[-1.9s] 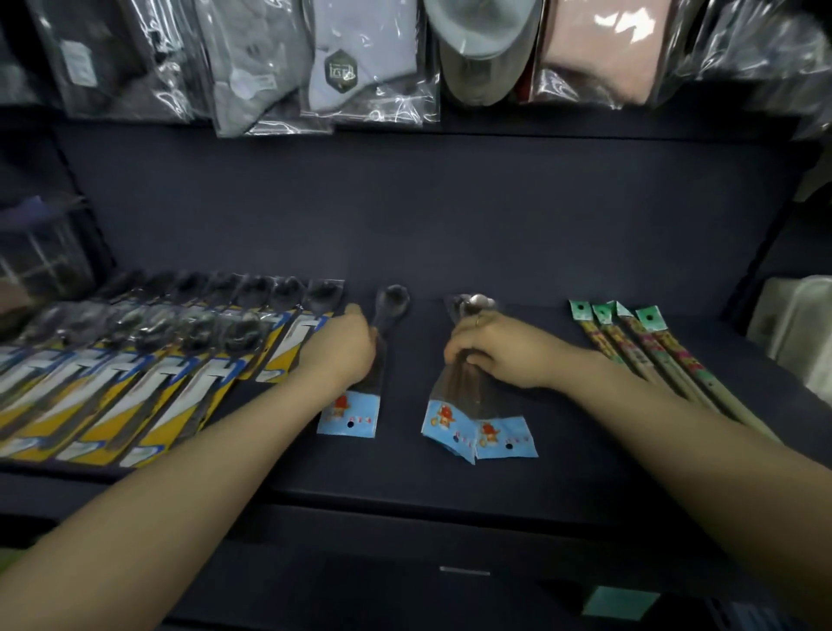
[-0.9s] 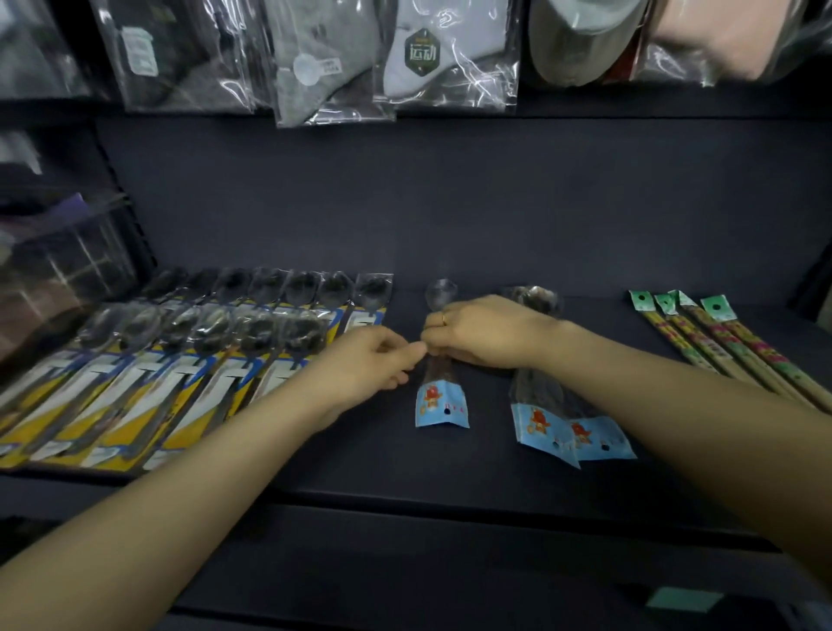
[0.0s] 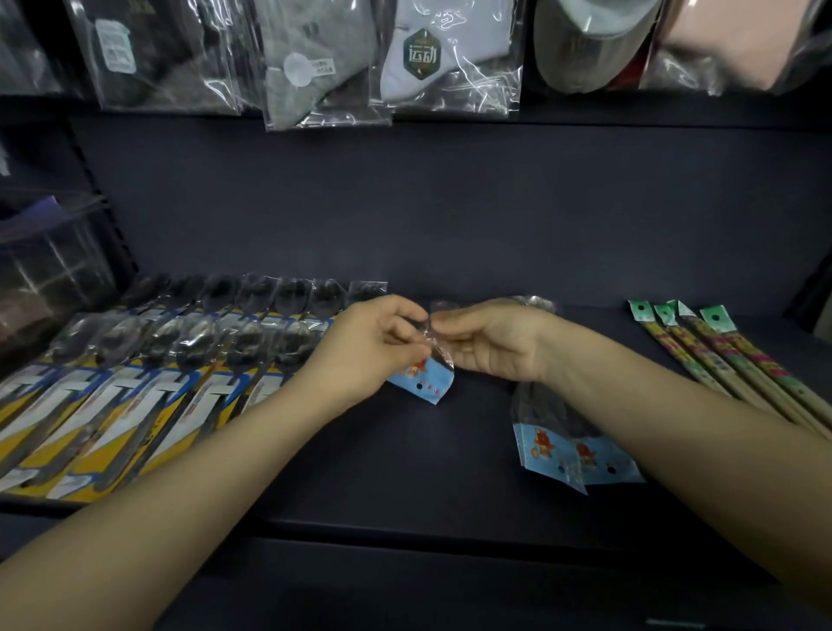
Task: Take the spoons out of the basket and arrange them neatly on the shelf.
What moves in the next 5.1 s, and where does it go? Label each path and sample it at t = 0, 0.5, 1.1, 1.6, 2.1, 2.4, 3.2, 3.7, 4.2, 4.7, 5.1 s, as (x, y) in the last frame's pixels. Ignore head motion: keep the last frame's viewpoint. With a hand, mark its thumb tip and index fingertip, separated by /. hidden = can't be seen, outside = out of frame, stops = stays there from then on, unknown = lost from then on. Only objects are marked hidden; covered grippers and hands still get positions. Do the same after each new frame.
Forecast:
small spoon in clear sleeve with blue label: (434, 346) (436, 334) (424, 345) (413, 333) (419, 317) stops
small spoon in clear sleeve with blue label: (539, 394) (539, 394) (539, 394) (539, 394) (515, 379) (549, 388) (498, 370) (455, 367) (433, 360) (397, 368) (436, 379)
long spoon in clear sleeve with blue label: hidden hidden hidden hidden (522, 383) (547, 392) (496, 373) (458, 383) (498, 406) (493, 391) (559, 372)
left hand: (430, 349)/(431, 316) (413, 366)/(407, 367) (419, 403)/(435, 385) (425, 400)/(451, 374) (478, 364)/(484, 344) (509, 384)/(516, 328) (489, 360)/(509, 339) (459, 374)/(455, 346) (445, 339)/(447, 358) (403, 351)/(411, 370) (442, 358)/(454, 367)
right hand: (427, 324)/(417, 320) (444, 347)/(444, 351) (420, 333)/(419, 307) (449, 312)/(440, 297) (544, 309)/(545, 313) (530, 271)/(533, 270) (492, 351)/(482, 352) (467, 338)/(465, 341) (435, 306)/(442, 300) (475, 367)/(488, 370) (551, 349)/(568, 355)

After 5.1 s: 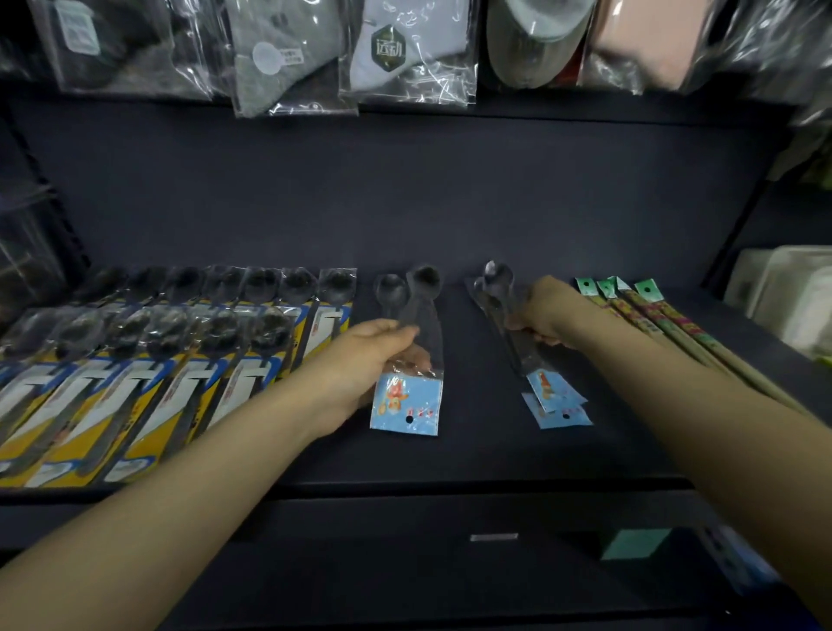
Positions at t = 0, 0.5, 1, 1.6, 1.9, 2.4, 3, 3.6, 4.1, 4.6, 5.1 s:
small spoon in clear sleeve with blue label: (416, 341) (453, 321) (439, 312) (433, 317) (431, 316) (410, 312) (416, 302) stops
long spoon in clear sleeve with blue label: (520, 338) (514, 316) (514, 316) (514, 316) (514, 316) (514, 316) (539, 336) (565, 315) (542, 293) (462, 317) (372, 379)
left hand: (418, 328)/(429, 336) (461, 318)/(473, 304) (436, 316)/(443, 296) (402, 359)/(410, 338) (405, 366)/(412, 340) (397, 365)/(401, 335) (479, 369)/(478, 348) (538, 342)/(530, 323) (549, 350)/(494, 281) (464, 366)/(463, 352) (384, 453)/(377, 443)
right hand: (512, 321)/(527, 325) (454, 295)/(452, 284) (437, 268)/(433, 303) (433, 369)/(442, 368) (421, 385)/(418, 325) (392, 365)/(397, 312) (498, 335)/(522, 329) (539, 309)/(554, 309) (502, 280)/(504, 291) (431, 307)/(435, 325) (362, 390)/(378, 398)

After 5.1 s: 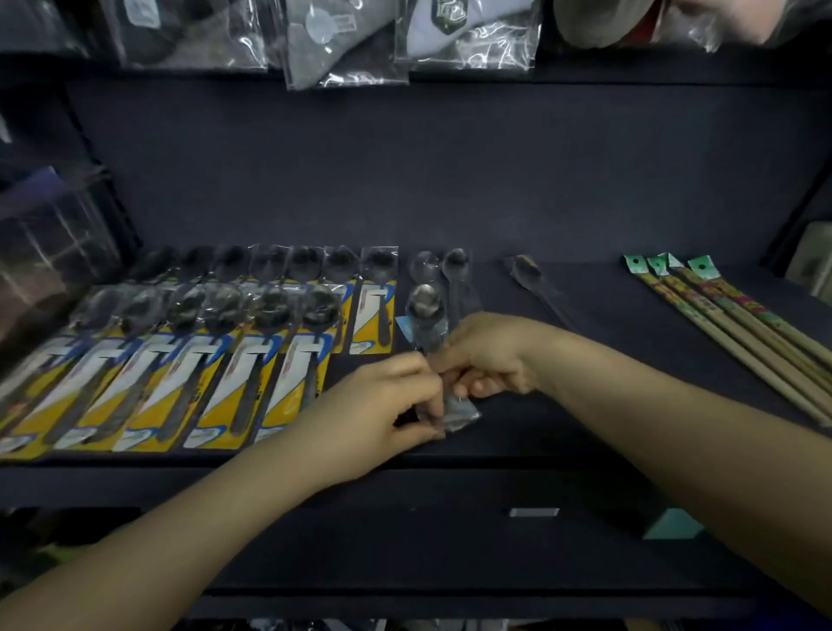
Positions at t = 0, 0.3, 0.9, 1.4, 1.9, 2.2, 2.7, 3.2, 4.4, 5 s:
long spoon in clear sleeve with blue label: (437, 354) (424, 368) (434, 365) (473, 347) (473, 347) (473, 347) (473, 347) (473, 347) (420, 346) (433, 316)
long spoon in clear sleeve with blue label: (556, 306) (556, 306) (570, 319) (582, 312) (655, 256) (637, 299) (550, 348) (521, 357) (478, 367) (522, 293)
left hand: (445, 428)/(438, 417) (442, 446)/(426, 426) (467, 444)/(454, 411) (563, 346)/(545, 316) (589, 351)/(569, 306) (581, 368)/(580, 337) (470, 375)/(505, 362) (481, 336)/(498, 324) (477, 426)/(476, 365) (477, 330)/(471, 325)
right hand: (416, 366)/(434, 374) (425, 347)/(443, 382) (557, 315)/(582, 316) (555, 315)/(572, 322) (563, 261)/(587, 278) (544, 289)/(563, 302) (498, 364)/(512, 370) (491, 364)/(507, 366) (479, 374)/(498, 358) (505, 294)/(521, 306)

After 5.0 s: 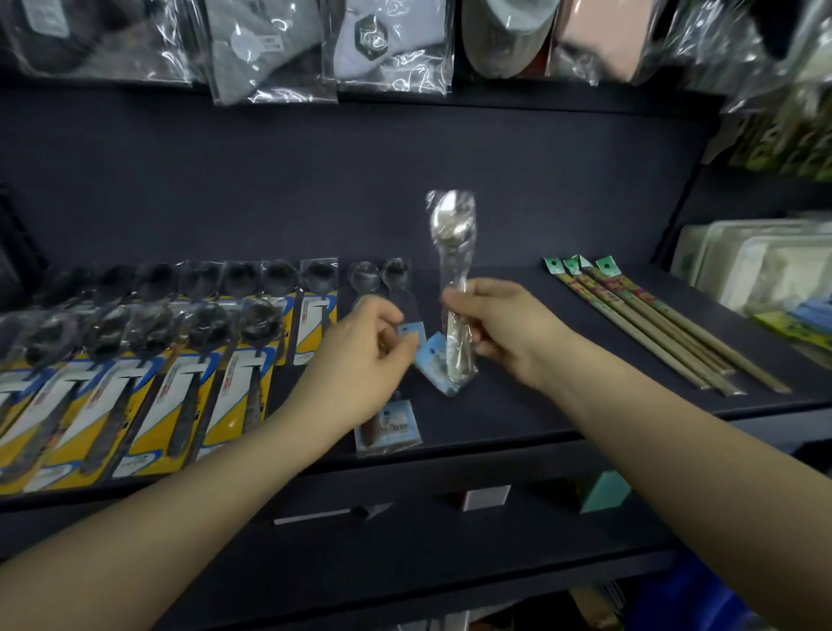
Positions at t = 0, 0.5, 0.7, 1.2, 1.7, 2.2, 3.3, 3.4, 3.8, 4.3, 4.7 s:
long spoon in clear sleeve with blue label: (454, 293) (494, 231) (482, 238) (476, 235) (440, 290) (422, 355) (428, 360) stops
chopstick pack with green tag: (621, 323) (621, 323) (621, 323) (621, 323) (621, 323) (621, 323) (621, 323) (621, 323) (621, 323) (632, 342) (629, 338)
left hand: (417, 330)/(411, 326) (427, 317)/(451, 351) (425, 317)/(450, 341) (446, 328)/(460, 327) (432, 323)/(472, 329) (404, 385)/(421, 342) (471, 370)/(488, 329) (540, 375)/(547, 340) (651, 351)/(646, 323) (673, 374)/(646, 337) (672, 365)/(643, 308)
right hand: (441, 296)/(455, 305) (469, 243)/(475, 253) (454, 259)/(463, 268) (457, 254)/(457, 266) (426, 289)/(423, 307) (407, 363)/(417, 353) (500, 336)/(491, 335) (577, 336)/(572, 343) (687, 389)/(636, 345) (651, 336)/(653, 332) (643, 332)/(634, 339)

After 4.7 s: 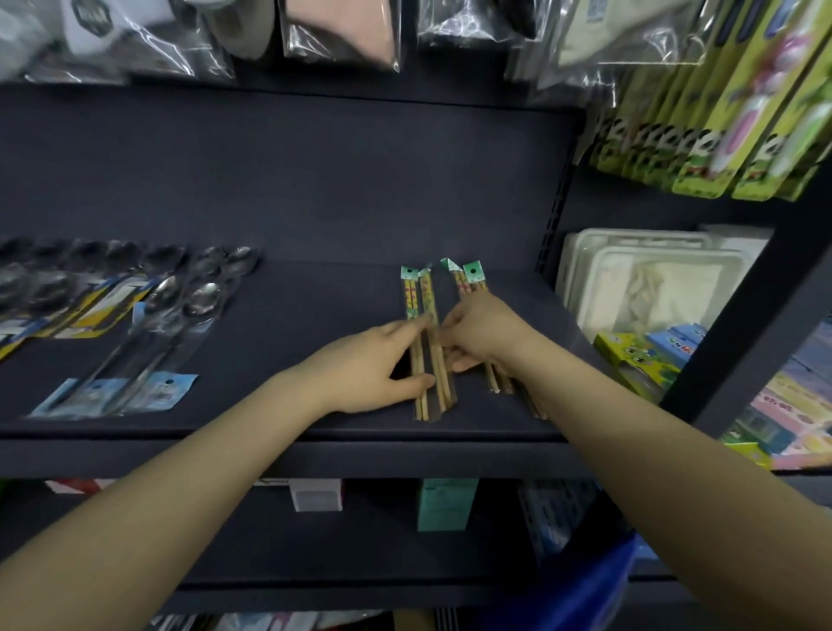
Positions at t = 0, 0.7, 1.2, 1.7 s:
chopstick pack with green tag: (416, 343) (431, 329) (431, 333) (435, 341)
chopstick pack with green tag: (437, 343) (451, 327) (449, 327) (456, 337)
chopstick pack with folded green-white tag: (473, 315) (473, 315) (471, 332) (471, 331)
left hand: (437, 376)/(438, 313) (466, 364)/(473, 319) (481, 391)/(488, 343) (430, 341)/(445, 309)
right hand: (438, 339)/(438, 346) (508, 336)/(506, 332) (508, 343)/(503, 346) (452, 399)/(445, 344)

